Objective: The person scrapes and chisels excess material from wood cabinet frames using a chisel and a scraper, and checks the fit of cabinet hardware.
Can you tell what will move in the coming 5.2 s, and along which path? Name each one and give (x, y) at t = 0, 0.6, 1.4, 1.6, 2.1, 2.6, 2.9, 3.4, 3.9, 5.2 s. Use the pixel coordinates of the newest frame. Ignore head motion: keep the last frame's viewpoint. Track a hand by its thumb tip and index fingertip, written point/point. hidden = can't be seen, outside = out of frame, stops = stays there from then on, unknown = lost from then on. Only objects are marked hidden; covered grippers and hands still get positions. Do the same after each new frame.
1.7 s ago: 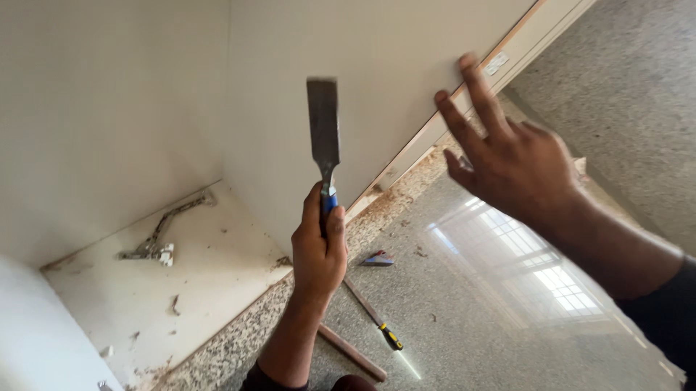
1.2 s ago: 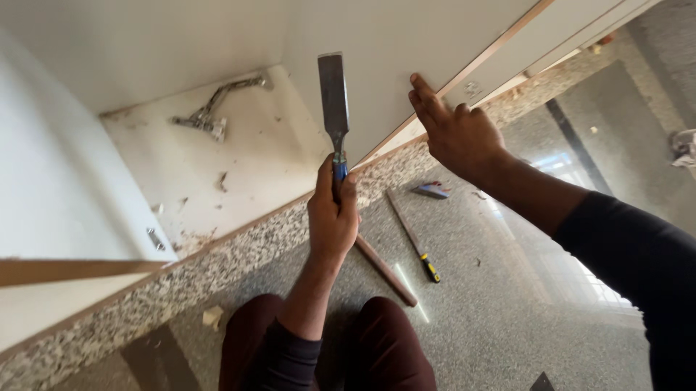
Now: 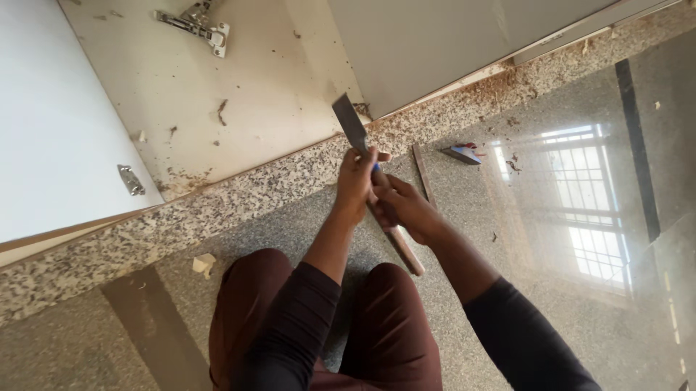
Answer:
wide chisel with blue handle: (368, 155) (431, 147) (426, 140) (423, 136) (421, 144) (437, 129) (432, 124) (426, 118) (435, 152) (431, 148)
left hand: (369, 151)/(375, 150) (400, 115)/(415, 113) (397, 109)/(413, 110) (395, 107)/(410, 106) (393, 109)/(408, 110) (405, 93)/(423, 99) (403, 91)/(422, 98) (399, 88)/(417, 97) (406, 122)/(421, 124) (397, 108)/(413, 106)
right hand: (380, 188)/(372, 186) (440, 175)/(437, 152) (431, 169)/(428, 144) (432, 167)/(429, 145) (420, 164)/(418, 138) (442, 163)/(441, 142) (446, 160)/(442, 136) (441, 155)/(436, 134) (445, 188)/(442, 164) (432, 171)/(428, 148)

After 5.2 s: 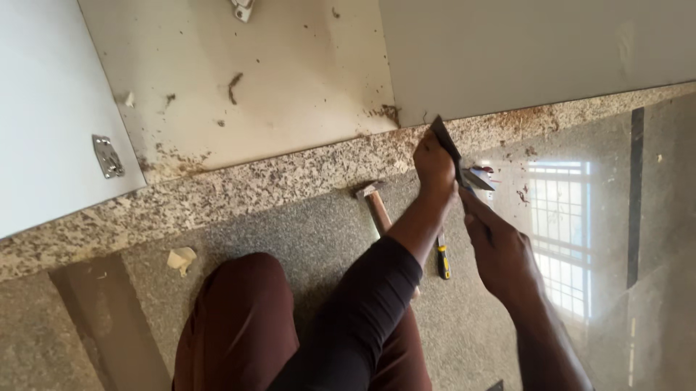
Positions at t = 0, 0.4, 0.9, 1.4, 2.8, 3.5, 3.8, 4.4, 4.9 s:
wide chisel with blue handle: (460, 177) (456, 164) (446, 167) (441, 165) (466, 150) (452, 133) (450, 133) (444, 146) (494, 218)
left hand: (426, 126)/(443, 126) (427, 124)/(443, 126) (417, 127)/(432, 129) (412, 127)/(427, 130) (436, 117)/(454, 119) (420, 108)/(441, 110) (415, 109)/(434, 110) (409, 121)/(429, 134) (429, 143)/(396, 108)
right hand: (466, 207)/(463, 180) (467, 207)/(464, 184) (457, 203)/(455, 178) (448, 194)/(445, 171) (481, 192)/(480, 160) (468, 166)/(462, 140) (460, 158)/(454, 137) (465, 183)/(458, 160) (506, 268)/(514, 243)

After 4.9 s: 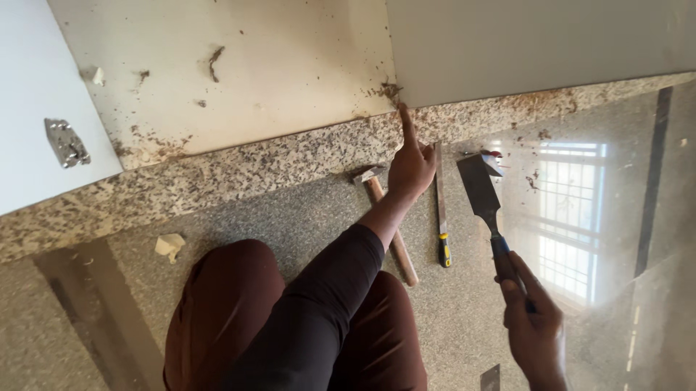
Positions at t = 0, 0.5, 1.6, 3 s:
wide chisel with blue handle: (495, 229) (475, 231) (419, 242) (337, 208)
left hand: (430, 146)/(397, 108) (427, 150)/(398, 111) (232, 218)/(197, 189) (335, 221)/(340, 204)
right hand: (505, 282)/(514, 256) (486, 282)/(496, 258) (432, 296)/(441, 264) (477, 209)/(489, 196)

